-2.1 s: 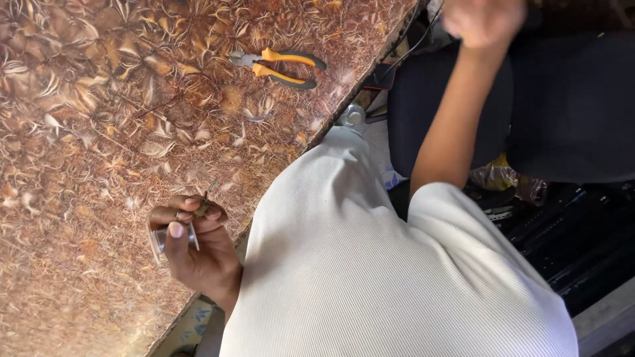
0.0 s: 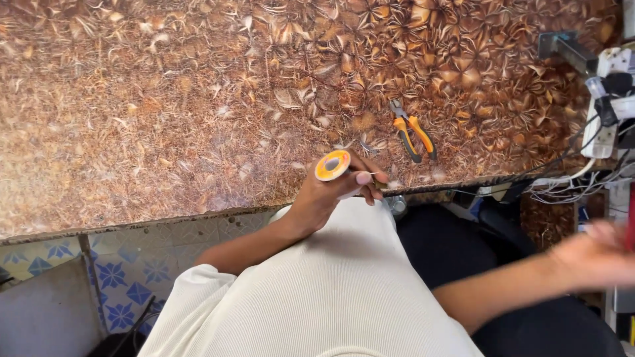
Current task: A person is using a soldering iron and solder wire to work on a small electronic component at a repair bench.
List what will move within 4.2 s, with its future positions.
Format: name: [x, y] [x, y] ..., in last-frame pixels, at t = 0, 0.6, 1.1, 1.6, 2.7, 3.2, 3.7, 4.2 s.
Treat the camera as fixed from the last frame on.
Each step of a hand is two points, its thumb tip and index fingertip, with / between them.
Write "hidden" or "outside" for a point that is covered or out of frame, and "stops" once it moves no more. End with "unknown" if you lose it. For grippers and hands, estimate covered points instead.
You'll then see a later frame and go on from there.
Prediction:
solder wire spool with orange label: [334, 168] [260, 178] [246, 174] [252, 174] [313, 215] [320, 218] [311, 212] [331, 215]
small electronic component: [378, 183] [304, 172] [288, 167] [298, 166] [374, 188] [375, 196] [360, 199] [377, 198]
red and black tool: [630, 223] outside hidden hidden hidden hidden hidden hidden
left hand: [368, 177]/[370, 182] [285, 173]/[288, 175] [266, 168]/[272, 167] [279, 168]/[280, 170] [352, 220]/[350, 221] [360, 220]/[354, 215] [354, 211]/[346, 209] [368, 218]/[359, 212]

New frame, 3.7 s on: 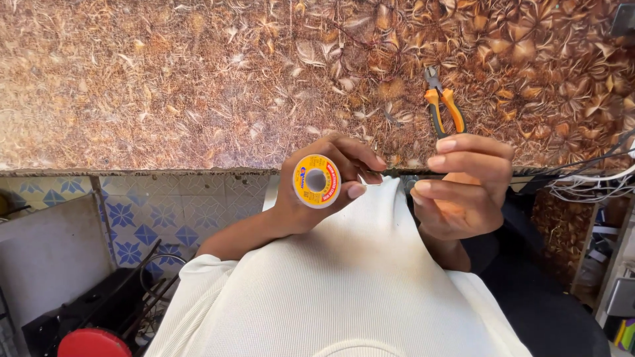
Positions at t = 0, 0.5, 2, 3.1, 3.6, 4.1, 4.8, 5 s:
solder wire spool with orange label: [316, 181] [338, 188] [321, 180] [323, 204] [332, 198] [325, 194] [322, 210] [326, 213]
small electronic component: [373, 175] [393, 175] [385, 198] [388, 193] [395, 190] [380, 175] [374, 167] [376, 170]
left hand: [364, 187]/[356, 183] [380, 196]/[370, 188] [359, 212]/[356, 202] [366, 209]/[354, 204] [372, 204]/[364, 198] [363, 190]/[356, 188] [355, 190]/[347, 197] [357, 187]/[347, 198]
right hand: [411, 202]/[419, 184] [388, 193]/[387, 186] [393, 195]/[392, 180] [617, 122]/[623, 104] outside outside/[620, 229] [530, 301]/[532, 269] [519, 292]/[532, 272]

